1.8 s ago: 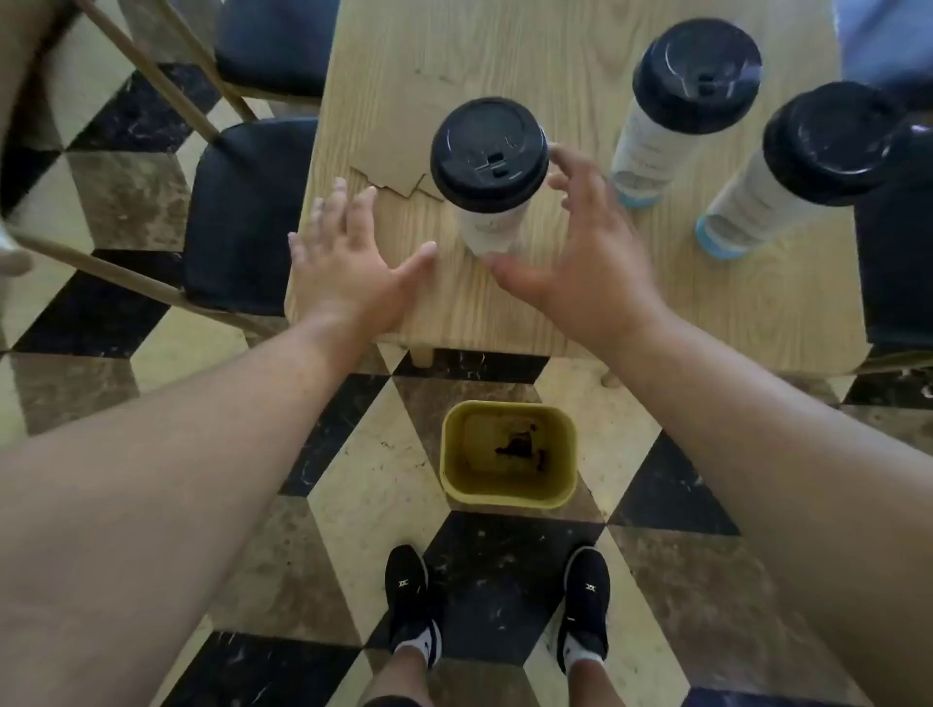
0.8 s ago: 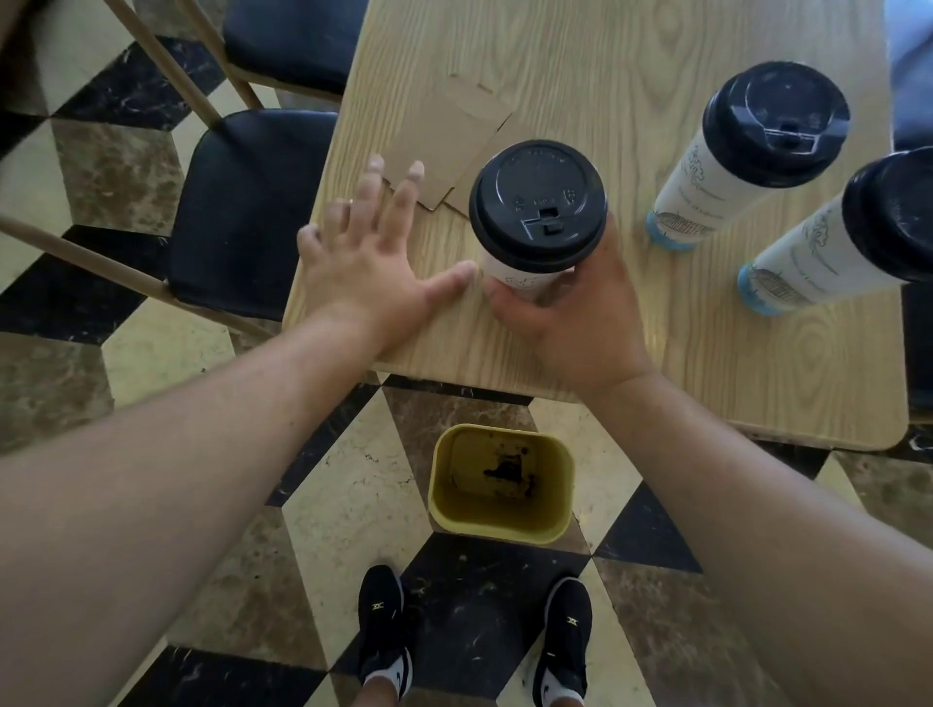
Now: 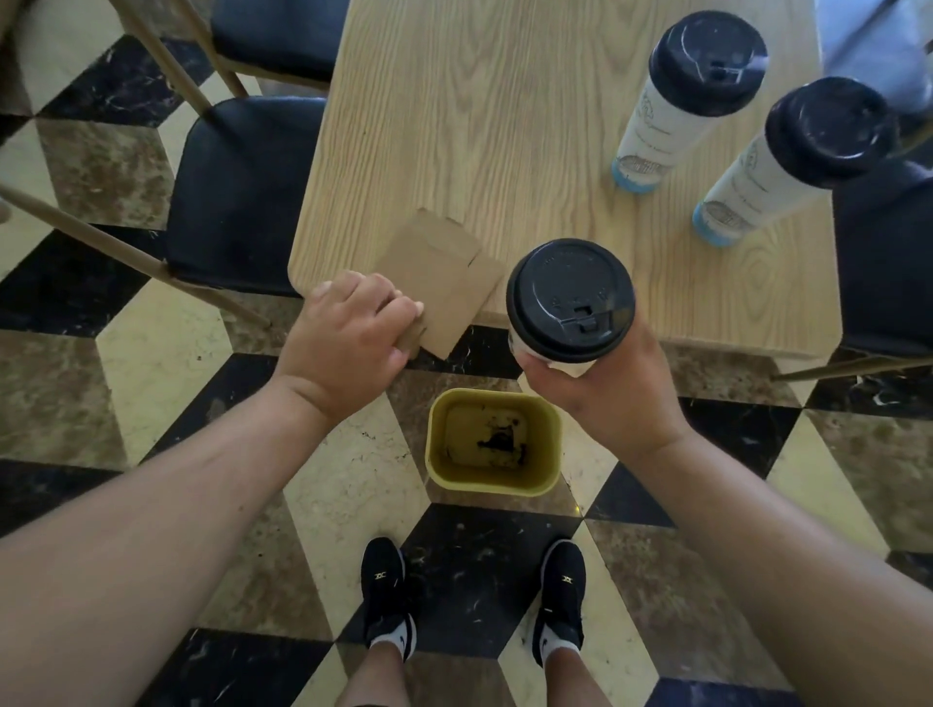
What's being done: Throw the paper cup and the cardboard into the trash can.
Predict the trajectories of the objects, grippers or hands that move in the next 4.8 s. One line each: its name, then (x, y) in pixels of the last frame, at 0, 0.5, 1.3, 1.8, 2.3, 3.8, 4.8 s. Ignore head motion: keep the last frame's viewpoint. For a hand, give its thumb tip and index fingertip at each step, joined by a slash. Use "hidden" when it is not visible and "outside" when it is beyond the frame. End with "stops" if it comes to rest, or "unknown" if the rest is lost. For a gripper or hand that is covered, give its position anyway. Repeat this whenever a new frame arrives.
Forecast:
short white paper cup with black lid: (567, 309) (591, 408) (544, 439) (529, 442) (529, 442) (529, 442) hidden
brown cardboard pieces: (436, 283) (472, 372) (470, 452) (490, 446) stops
tall white and blue paper cup with black lid: (678, 108) (678, 108) (678, 108) (678, 108) (678, 108) (614, 207) (473, 430)
tall white and blue paper cup with black lid: (783, 165) (783, 165) (783, 165) (783, 165) (783, 165) (720, 232) (562, 447)
left hand: (407, 324)/(401, 311) (435, 417)/(427, 400) (460, 452)/(459, 453) (505, 457)/(489, 416) (636, 303)/(613, 193) (649, 234)/(648, 135) (492, 461)/(474, 378)
right hand: (518, 352)/(568, 281) (547, 451)/(600, 382) (527, 481)/(556, 428) (551, 473)/(593, 417) (728, 324)/(830, 243) (705, 253)/(786, 148) (540, 475)/(575, 390)

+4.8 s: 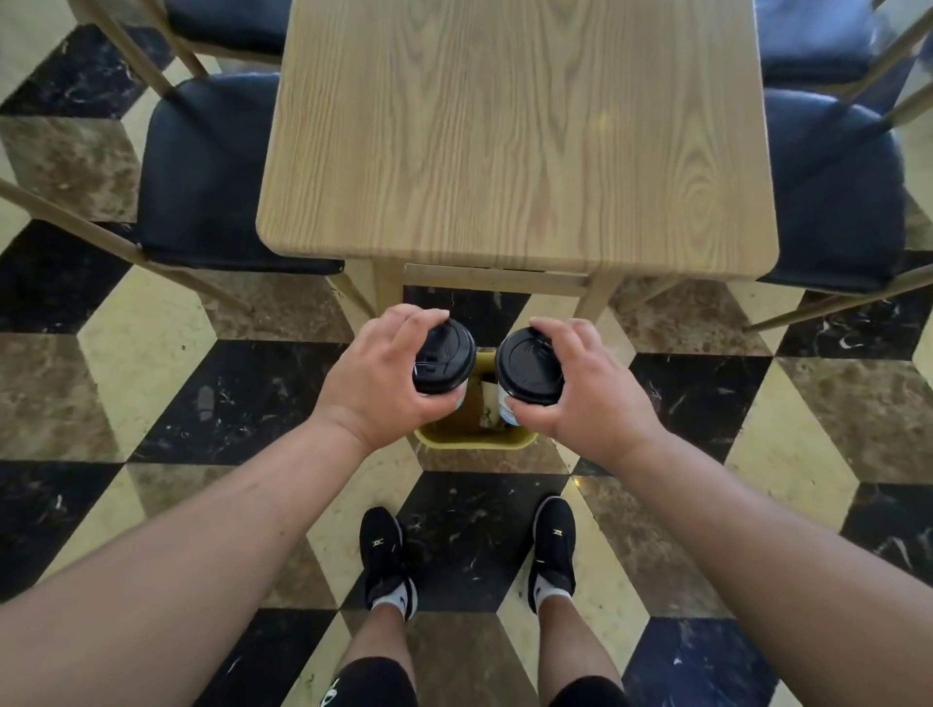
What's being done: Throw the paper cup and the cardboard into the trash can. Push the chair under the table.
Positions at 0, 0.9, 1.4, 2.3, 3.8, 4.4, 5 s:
tall white and blue paper cup with black lid: (443, 364) (449, 410) (444, 434) hidden hidden hidden hidden
tall white and blue paper cup with black lid: (528, 376) (504, 411) (496, 432) hidden hidden hidden hidden
left hand: (461, 389)/(440, 315) (463, 431)/(444, 359) (413, 432)/(390, 379) outside outside outside outside
right hand: (506, 400)/(536, 320) (493, 433)/(525, 356) (496, 427)/(502, 371) outside outside outside outside

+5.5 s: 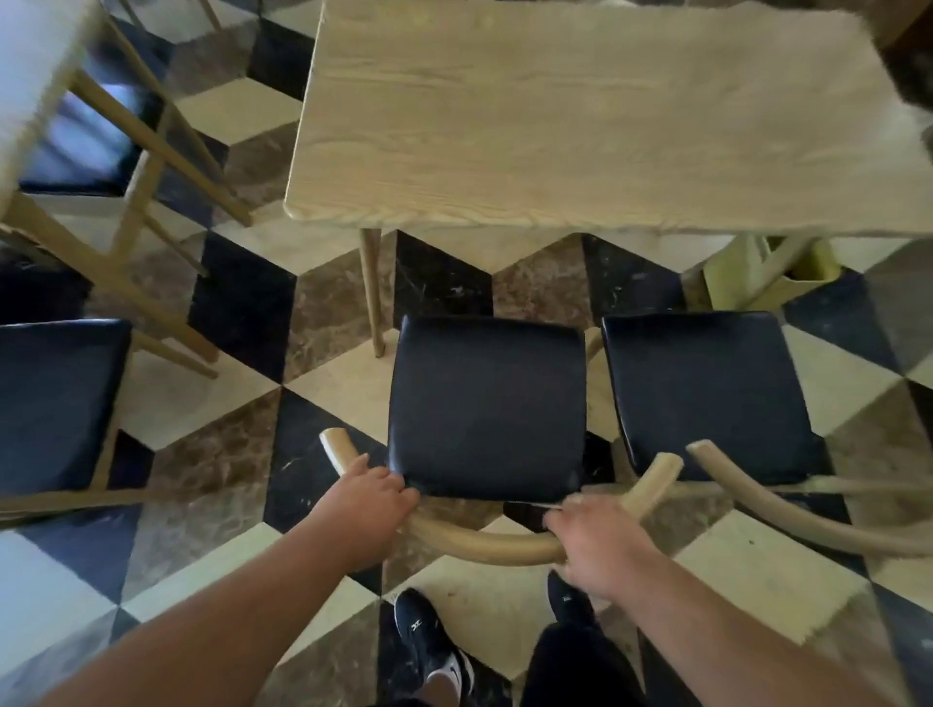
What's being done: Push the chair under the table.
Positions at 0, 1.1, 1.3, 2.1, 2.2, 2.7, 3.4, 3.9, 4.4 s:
wooden chair with black seat: (488, 411) (485, 341) (485, 331) (485, 317) (486, 315) (486, 308) (499, 298) stops
left hand: (394, 529)/(410, 500) (398, 399)/(409, 383) (405, 378)/(416, 363) (408, 323)/(420, 313) (409, 318)/(420, 309) (410, 304)/(421, 297) (617, 421)/(609, 398) (779, 529)/(780, 462) (795, 535)/(785, 506)
right hand: (560, 563)/(559, 535) (547, 421)/(550, 404) (550, 397)/(553, 382) (545, 342)/(547, 329) (543, 337)/(546, 325) (545, 326)/(549, 311) (744, 446)/(743, 431) (902, 546)/(900, 479) outside

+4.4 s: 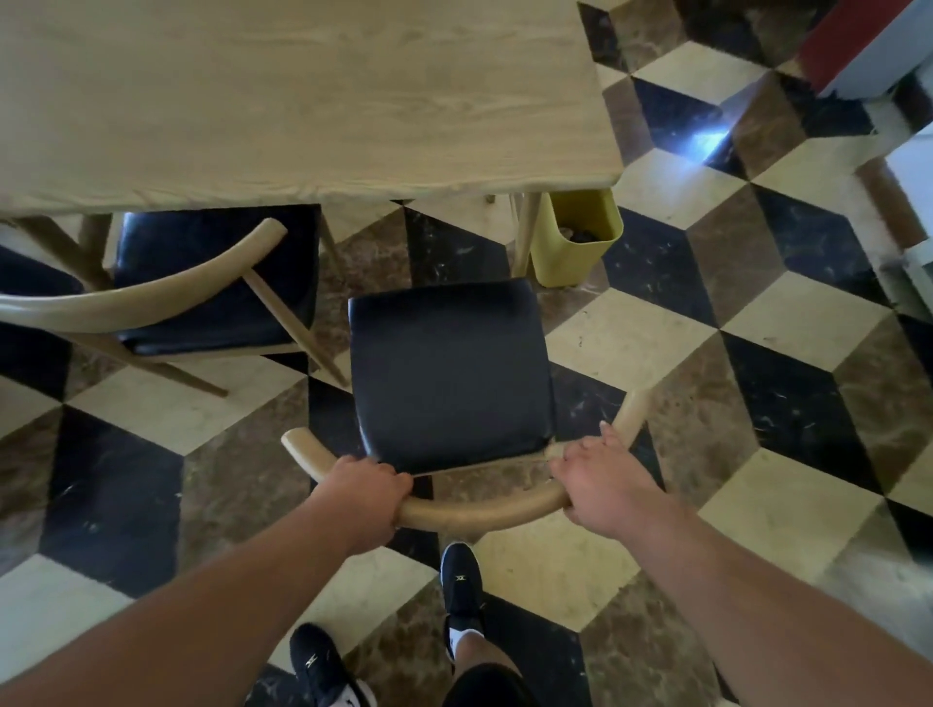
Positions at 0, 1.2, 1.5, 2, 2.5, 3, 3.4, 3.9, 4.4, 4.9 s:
wooden chair with black seat: (216, 284) (216, 284) (216, 284) (216, 284) (216, 284) (216, 284) (200, 286) (183, 283) outside outside
wooden chair with black seat: (449, 379) (433, 341) (423, 331) (432, 311) (438, 304) (440, 304) (447, 300) (449, 304) (450, 321) (450, 321)
left hand: (394, 520)/(407, 488) (331, 431)/(348, 414) (336, 415)/(351, 400) (348, 348)/(362, 338) (362, 306)/(379, 293) (307, 283)/(327, 243) (230, 287)/(218, 265) (209, 296)/(201, 279) (330, 164)/(328, 126) (704, 113)/(668, 74)
right hand: (568, 502)/(562, 477) (505, 442)/(510, 420) (503, 414)/(508, 388) (503, 350)/(508, 331) (514, 300)/(521, 278) (484, 312)/(497, 286) (350, 314)/(362, 281) (354, 307)/(368, 290) (407, 152)/(443, 128) (787, 125)/(815, 97)

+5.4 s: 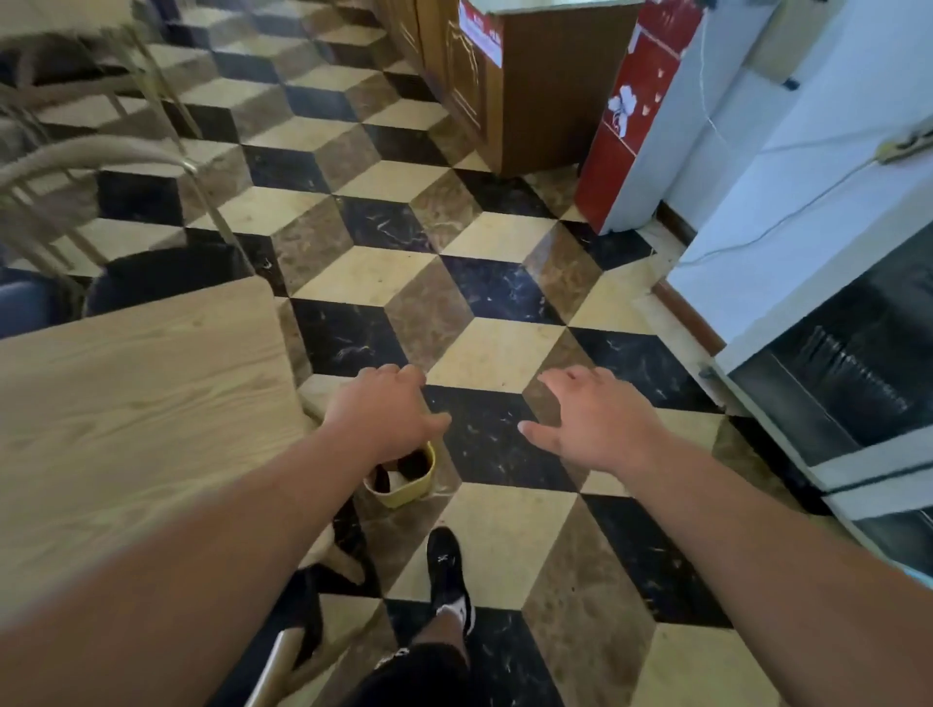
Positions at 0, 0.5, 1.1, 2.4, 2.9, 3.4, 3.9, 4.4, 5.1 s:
wooden chair with black seat: (168, 274) (168, 274) (168, 274) (168, 274) (168, 274) (168, 274) (168, 274) (148, 271) (161, 292)
left hand: (453, 415)/(421, 379) (449, 242)/(419, 232) (429, 127)/(403, 127) (199, 49)/(161, 58) (131, 57)/(107, 74) (63, 118)/(59, 140) (78, 124)/(88, 154) (135, 146)/(142, 163) (155, 172)/(161, 176)
right hand: (516, 421)/(542, 378) (494, 232)/(504, 215) (480, 120)/(470, 111) (215, 13)/(192, 16) (125, 22)/(88, 22) (12, 56)/outside outside (45, 156)/(57, 178) (55, 190)/(62, 197)

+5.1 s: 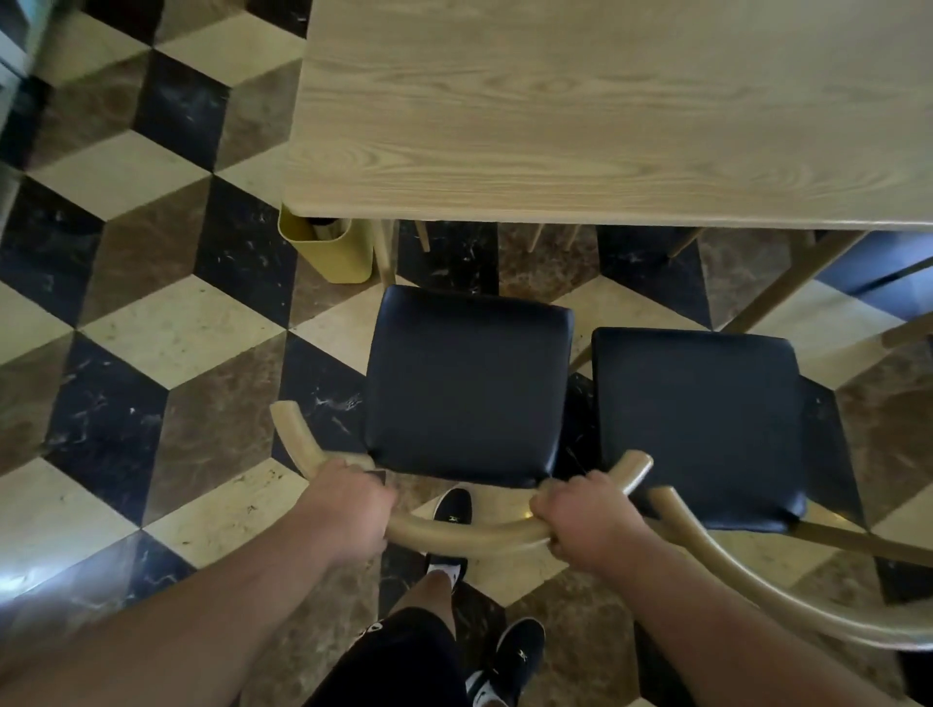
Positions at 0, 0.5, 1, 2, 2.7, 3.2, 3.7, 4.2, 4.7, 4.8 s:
wooden chair with black seat: (466, 388) (483, 349) (490, 322) (489, 295) (518, 291) stops
wooden chair with black seat: (700, 426) (700, 426) (700, 426) (700, 426) (700, 426) (698, 423) (703, 365) (708, 322) (709, 312) (709, 311)
left hand: (383, 533)/(374, 517) (408, 463)/(407, 445) (417, 395)/(420, 372) (442, 337)/(446, 298) (832, 611)/(782, 536) (723, 561)/(733, 553) (728, 454)/(737, 443) (740, 359)/(750, 354) (741, 320)/(752, 317) (741, 317)/(752, 313)
right hand: (553, 532)/(546, 518) (599, 452)/(588, 438) (583, 404)/(579, 382) (578, 336)/(579, 289) outside/(923, 554) (930, 618)/(914, 596) (920, 502)/(901, 482) (920, 395)/(897, 375) (920, 343)/(904, 327) (915, 340)/(898, 323)

